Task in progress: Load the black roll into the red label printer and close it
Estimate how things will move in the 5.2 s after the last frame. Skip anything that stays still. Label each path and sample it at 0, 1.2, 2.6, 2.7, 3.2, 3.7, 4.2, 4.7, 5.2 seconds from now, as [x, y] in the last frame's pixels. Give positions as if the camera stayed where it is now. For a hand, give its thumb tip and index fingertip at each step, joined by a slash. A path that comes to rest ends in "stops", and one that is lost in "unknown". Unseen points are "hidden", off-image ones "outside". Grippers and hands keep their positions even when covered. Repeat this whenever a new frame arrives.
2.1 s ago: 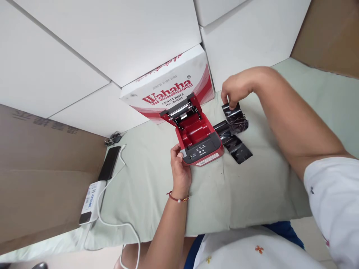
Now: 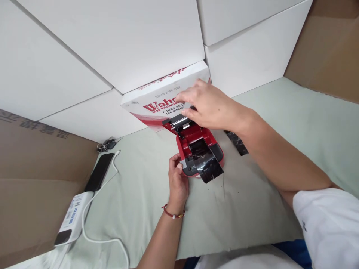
red label printer: [196, 146] [198, 149] [197, 147] [198, 146] [198, 147] [189, 146] [196, 152] [188, 145] [197, 150]
black roll with crinkled tail: [238, 142] [238, 142] [238, 142] [238, 142] [234, 132] [214, 154] [199, 152] [198, 159] [198, 152]
black roll with smooth tail: [200, 151] [200, 151] [213, 132] [222, 129] [238, 167] stops
left hand: [179, 161]/[182, 155] [181, 161]/[176, 153] [182, 161]/[178, 151] [182, 161]/[179, 151] [182, 160]/[178, 151] [183, 161]/[179, 152] [183, 161]/[179, 152] [200, 180]/[194, 166] [203, 180]/[207, 171]

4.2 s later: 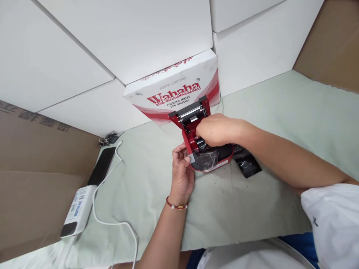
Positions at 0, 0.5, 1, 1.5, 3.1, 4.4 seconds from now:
red label printer: [203, 146] [196, 139] [205, 143] [201, 143] [204, 147] [205, 140]
black roll with smooth tail: [246, 161] [246, 161] [246, 161] [246, 161] [246, 161] [246, 138]
left hand: [190, 155]/[185, 146] [207, 174]/[202, 160] [210, 175]/[216, 165] [191, 168]/[181, 150] [191, 155]/[184, 143] [191, 155]/[185, 145]
right hand: [209, 140]/[205, 141] [211, 148]/[204, 159] [196, 118]/[194, 117] unknown

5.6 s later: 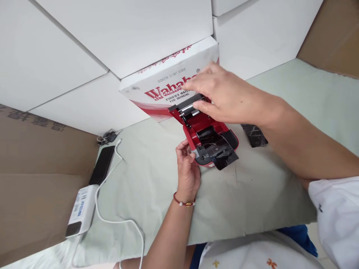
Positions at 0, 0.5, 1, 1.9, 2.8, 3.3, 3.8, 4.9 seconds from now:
black roll with crinkled tail: [255, 135] [255, 135] [255, 135] [255, 135] [249, 122] [247, 117] [206, 133] [208, 138]
black roll with smooth tail: [210, 139] [210, 139] [210, 139] [210, 139] [250, 148] stops
left hand: [194, 151]/[188, 143] [183, 153]/[186, 142] [192, 152]/[174, 137] [193, 149]/[187, 139] [192, 150]/[187, 139] [192, 149]/[188, 139] [194, 149]/[189, 138] [194, 151]/[184, 135]
right hand: [195, 100]/[182, 98] [222, 129]/[227, 136] unknown

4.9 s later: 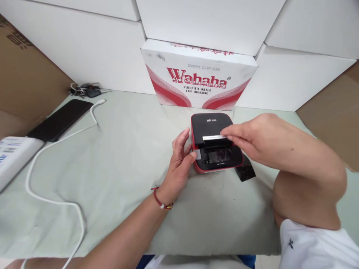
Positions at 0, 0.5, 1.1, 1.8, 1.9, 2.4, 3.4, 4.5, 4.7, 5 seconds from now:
black roll with crinkled tail: [218, 155] [218, 155] [218, 155] [214, 141] [221, 137] [249, 147] [254, 164] stops
black roll with smooth tail: [245, 170] [245, 170] [245, 170] [245, 170] [245, 170] [245, 170] [215, 140] [228, 160] stops
left hand: [195, 151]/[189, 131] [196, 151]/[187, 131] [199, 152]/[186, 130] [197, 150]/[191, 137] [197, 150]/[191, 137] [196, 149]/[190, 137] [198, 149]/[192, 137] [190, 150]/[201, 145] [197, 151]/[195, 139] [199, 151]/[183, 127]
right hand: [233, 136]/[231, 146] [236, 138]/[234, 152] [238, 164]/[224, 175] [221, 139]/[214, 139] [232, 136]/[219, 133] [244, 136]/[233, 128] [217, 136]/[211, 136] [235, 145]/[234, 154] [232, 138]/[233, 150] [233, 153]/[226, 163]

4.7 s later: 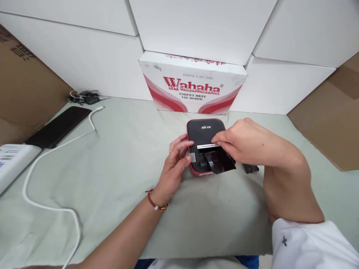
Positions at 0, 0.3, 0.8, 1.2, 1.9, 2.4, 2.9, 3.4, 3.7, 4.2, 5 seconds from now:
black roll with crinkled tail: [251, 168] [251, 168] [251, 168] [247, 159] [242, 147] [255, 151] [209, 145] [207, 150] stops
black roll with smooth tail: [220, 161] [220, 161] [209, 147] [235, 131] [234, 175] stops
left hand: [192, 154]/[190, 143] [194, 154]/[179, 131] [194, 155]/[186, 137] [194, 154]/[187, 138] [193, 154]/[185, 139] [193, 154]/[186, 139] [193, 155]/[186, 139] [194, 154]/[187, 140] [193, 154]/[185, 139] [185, 152]/[189, 139] [194, 153]/[180, 133]
right hand: [224, 141]/[226, 153] [224, 155]/[219, 165] [209, 140]/[205, 140] [238, 129]/[228, 122] [244, 143]/[236, 140] [269, 152]/[250, 150] [210, 141]/[203, 140] [213, 141]/[204, 149] [209, 120]/[201, 104] [225, 143]/[226, 153] [225, 161]/[213, 173]

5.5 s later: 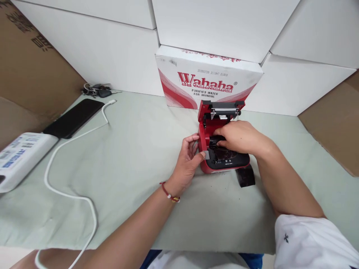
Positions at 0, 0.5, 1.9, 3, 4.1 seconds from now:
black roll with crinkled tail: [219, 143] [256, 135] [262, 166] stops
black roll with smooth tail: [245, 175] [245, 175] [220, 147] [231, 159] [219, 146]
left hand: [207, 150]/[200, 137] [205, 150]/[198, 138] [206, 150]/[198, 138] [195, 146]/[208, 146] [207, 151]/[198, 136]
right hand: [221, 141]/[218, 138] [255, 131]/[248, 127] [224, 143]/[219, 142] [239, 145]/[242, 155] [221, 141]/[218, 142]

